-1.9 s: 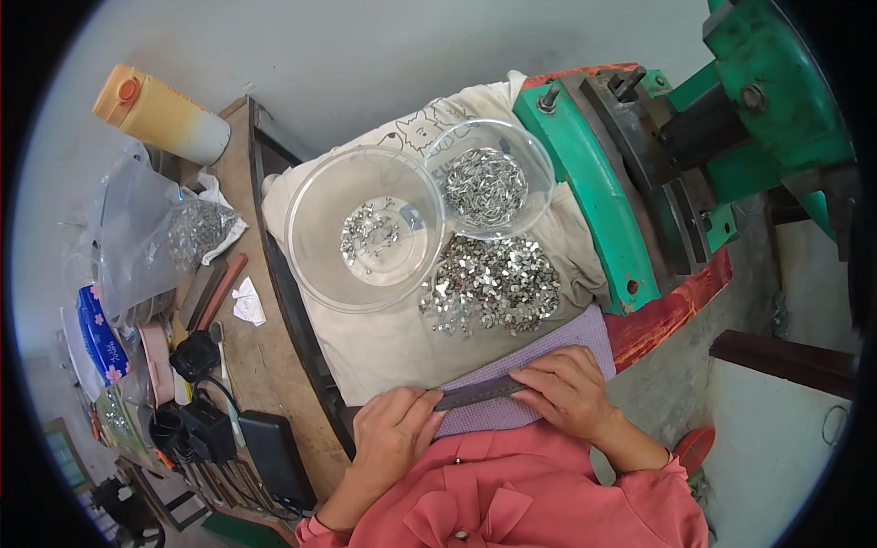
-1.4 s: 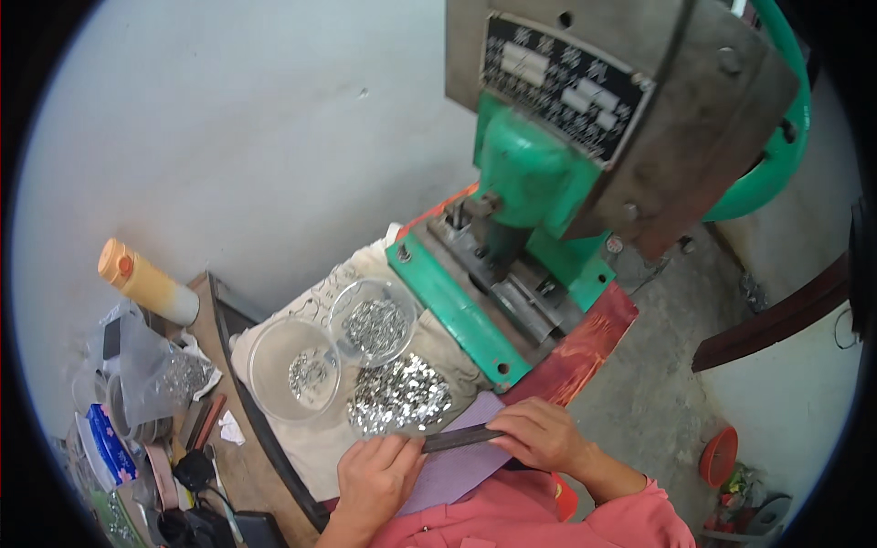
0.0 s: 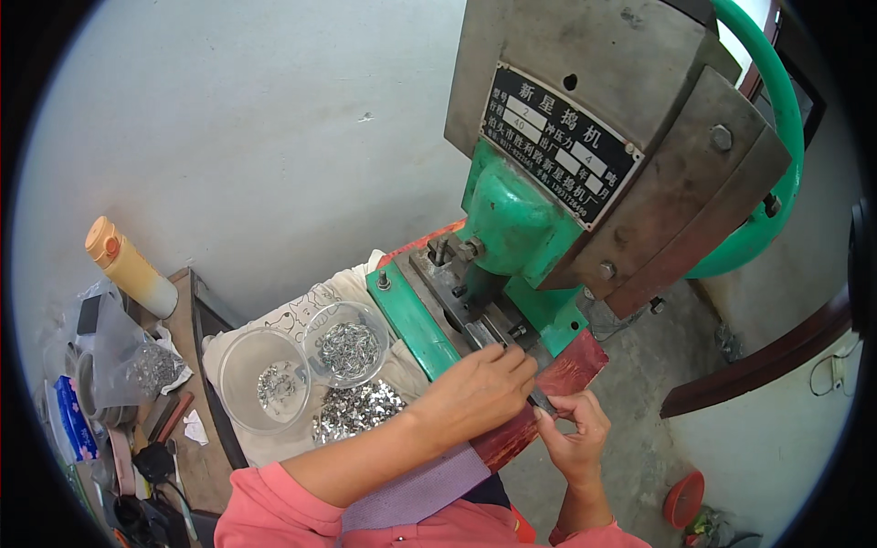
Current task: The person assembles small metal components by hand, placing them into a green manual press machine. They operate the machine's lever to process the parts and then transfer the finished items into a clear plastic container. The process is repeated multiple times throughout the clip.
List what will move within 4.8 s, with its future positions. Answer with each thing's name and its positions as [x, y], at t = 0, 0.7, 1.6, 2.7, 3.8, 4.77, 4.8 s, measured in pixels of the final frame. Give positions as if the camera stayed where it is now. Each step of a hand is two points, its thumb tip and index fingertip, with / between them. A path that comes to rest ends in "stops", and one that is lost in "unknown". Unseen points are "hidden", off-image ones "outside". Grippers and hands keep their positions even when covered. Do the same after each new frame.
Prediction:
dark steel die bar with a row of holes: [537, 399] [498, 351] [495, 345] [487, 357] [491, 342] [479, 311] [480, 311]
plain flat steel cover bar: [541, 396] [500, 347] [497, 341] [489, 352] [493, 338] [481, 308] [482, 308]
green press handwheel: [751, 144] [751, 144] [751, 144] hidden [790, 93] [802, 107] [802, 108]
left hand: [505, 394]/[512, 379] [495, 398]/[512, 362] [498, 403]/[516, 364] [510, 398]/[466, 329] [507, 375]/[465, 311] [497, 340]/[453, 280] [497, 341]/[452, 281]
right hand: [538, 411]/[551, 400] [540, 349]/[542, 333] [527, 324]/[522, 321] [752, 265]/[758, 251] [800, 157]/[786, 154] [797, 130]/[785, 134] [797, 127]/[785, 131]

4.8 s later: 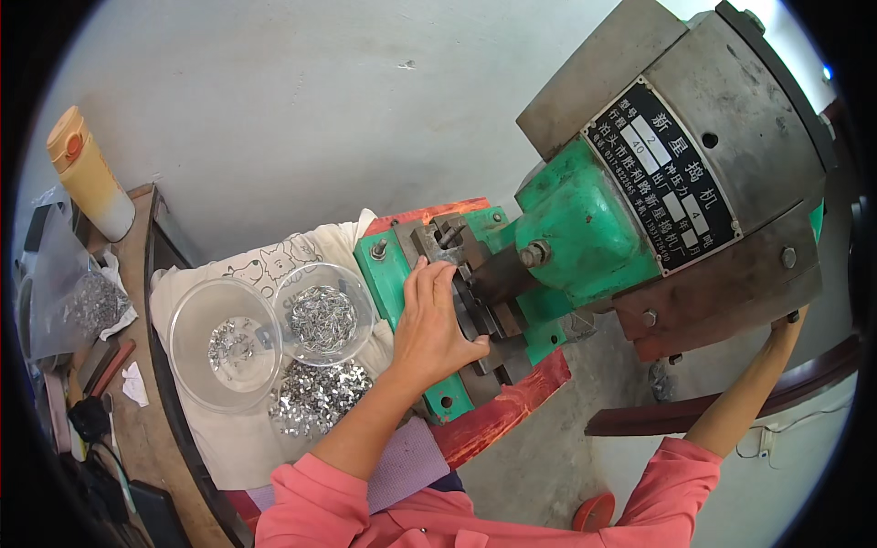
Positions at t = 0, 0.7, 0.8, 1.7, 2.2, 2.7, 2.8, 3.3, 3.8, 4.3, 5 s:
dark steel die bar with a row of holes: [470, 304] [470, 304] [465, 304] [466, 305] [467, 304] [475, 347] [479, 352] [475, 361] [482, 368] [486, 362] [507, 361]
plain flat steel cover bar: [473, 301] [472, 302] [467, 301] [469, 303] [469, 301] [478, 345] [482, 350] [478, 358] [486, 366] [491, 360] [510, 359]
green press handwheel: [815, 222] [816, 224] [812, 218] hidden hidden [812, 221] [813, 216] [796, 221] [728, 188] stops
left hand: [479, 338]/[450, 266] [478, 338]/[451, 266] [473, 336]/[447, 265] [476, 340]/[447, 267] [473, 337]/[447, 266] [479, 374]/[455, 305] [481, 383]/[459, 315] [478, 392]/[456, 325] [481, 408]/[480, 338] [471, 397]/[483, 342] [481, 380]/[493, 336]
right hand: [804, 233]/[790, 229] [799, 250]/[795, 241] [765, 283]/[768, 274] [801, 224]/[794, 214] [772, 270]/[773, 257] [800, 237]/[790, 225] [799, 243]/[788, 234] [772, 286]/[758, 278] [583, 331]/[582, 325] [505, 332]/[500, 350] [499, 390]/[526, 388]

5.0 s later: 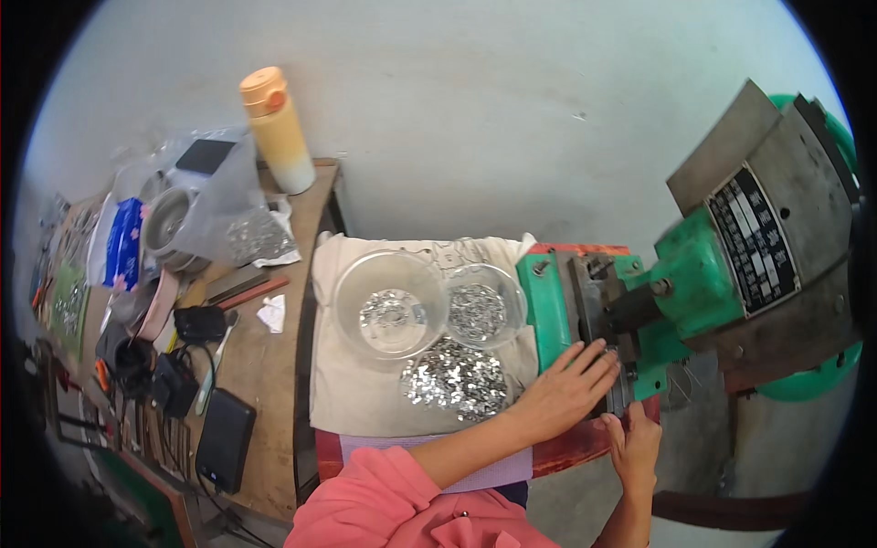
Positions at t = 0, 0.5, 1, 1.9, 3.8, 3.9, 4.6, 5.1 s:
dark steel die bar with a row of holes: [617, 390] [625, 400] [634, 437] [452, 291] [431, 471] [434, 469] [460, 459] [460, 459]
plain flat steel cover bar: [619, 389] [628, 399] [637, 435] [463, 286] [517, 451] [520, 448] hidden hidden
left hand: [591, 401]/[613, 363] [606, 406]/[618, 384] [617, 446]/[626, 426] [439, 307]/[445, 285] [421, 478]/[416, 459] [421, 478]/[416, 460] [442, 447]/[430, 409] [393, 447]/[399, 430]
right hand: [601, 416]/[624, 421] [617, 424]/[620, 426] [633, 458]/[630, 445] [473, 297]/[468, 286] [438, 447]/[444, 443] [442, 443]/[448, 439] [465, 402]/[463, 384] [466, 433]/[464, 422]

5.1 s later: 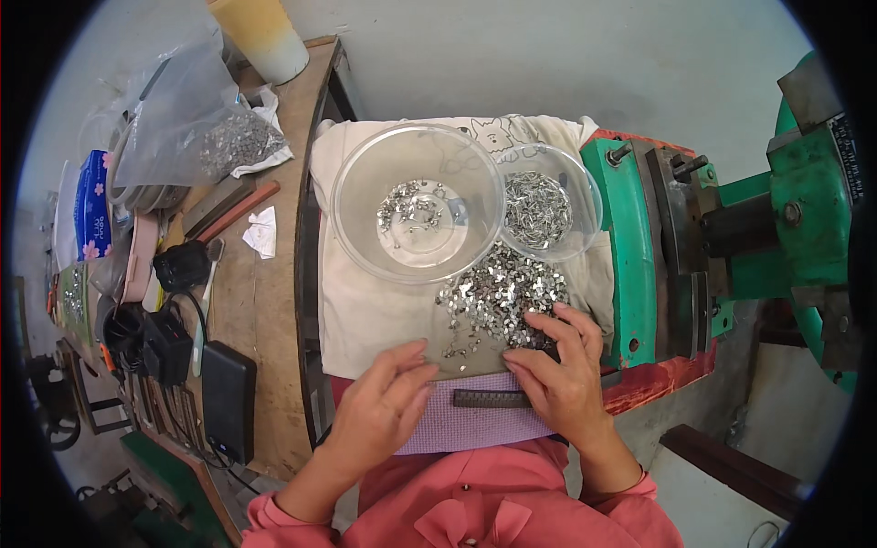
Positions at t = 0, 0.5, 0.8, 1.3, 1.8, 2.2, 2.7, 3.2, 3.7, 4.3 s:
left hand: [424, 391]/[432, 370] [434, 359]/[436, 348] [433, 360]/[433, 349] [440, 359]/[440, 350] [436, 359]/[435, 348] [437, 360]/[433, 353] [424, 356]/[420, 349] [424, 356]/[420, 350] [460, 408]/[455, 400] [471, 411]/[468, 400]
right hand: [514, 369]/[512, 357] [474, 378]/[478, 368] [479, 376]/[481, 368] [487, 401]/[485, 389] [476, 361]/[480, 354] [493, 406]/[499, 395] [471, 367]/[469, 355] [465, 359]/[461, 348] [473, 369]/[469, 358] [501, 395]/[507, 387]

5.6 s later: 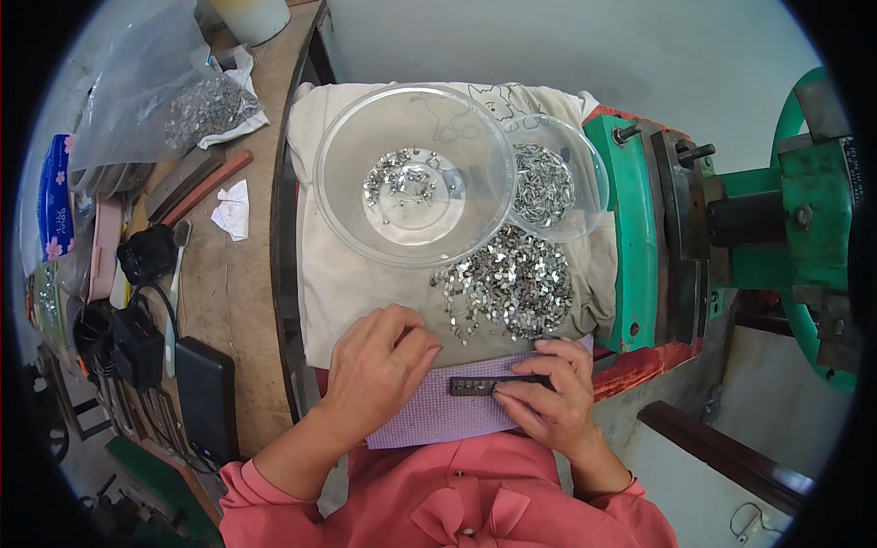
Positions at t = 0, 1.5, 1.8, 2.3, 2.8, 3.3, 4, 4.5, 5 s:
left hand: [431, 352]/[425, 344] [478, 396]/[478, 387] [472, 400]/[473, 385] [465, 396]/[464, 388] [468, 396]/[466, 384] [468, 395]/[464, 388] [461, 403]/[466, 383] [457, 401]/[456, 381] [471, 396]/[472, 385]
right hand: [503, 396]/[507, 387] [510, 373]/[516, 366] [506, 396]/[514, 386] [495, 405]/[499, 395] [498, 395]/[507, 388] [494, 343]/[494, 334] [510, 388]/[516, 378] [507, 345]/[517, 338] [507, 341]/[513, 334]

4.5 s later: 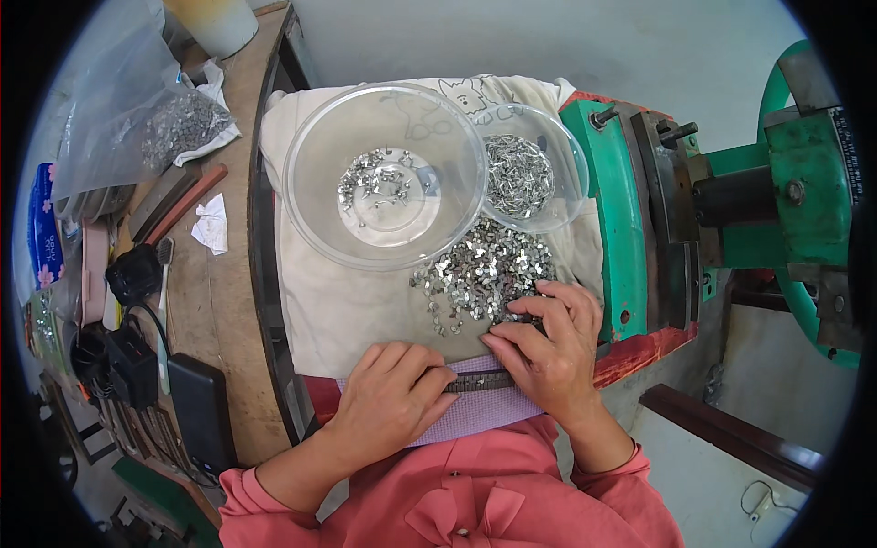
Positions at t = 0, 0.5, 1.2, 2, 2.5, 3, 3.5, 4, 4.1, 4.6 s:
dark steel die bar with a row of holes: [478, 381] [480, 380] [469, 383] [482, 379] [477, 381] [468, 381] [471, 378] [461, 381] [455, 381] [449, 382]
left hand: [448, 400]/[446, 380] [462, 394]/[462, 384] [457, 398]/[456, 381] [468, 391]/[467, 381] [459, 397]/[463, 376] [445, 401]/[448, 381] [451, 395]/[451, 381] [424, 368]/[422, 356] [414, 357]/[413, 346] [408, 346]/[416, 330]
right hand: [495, 340]/[504, 333] [495, 337]/[501, 330] [476, 392]/[483, 381] [491, 392]/[497, 381] [489, 376]/[493, 366] [465, 334]/[468, 325] [490, 389]/[496, 380] [484, 390]/[484, 384] [485, 390]/[485, 384] [451, 341]/[454, 333]

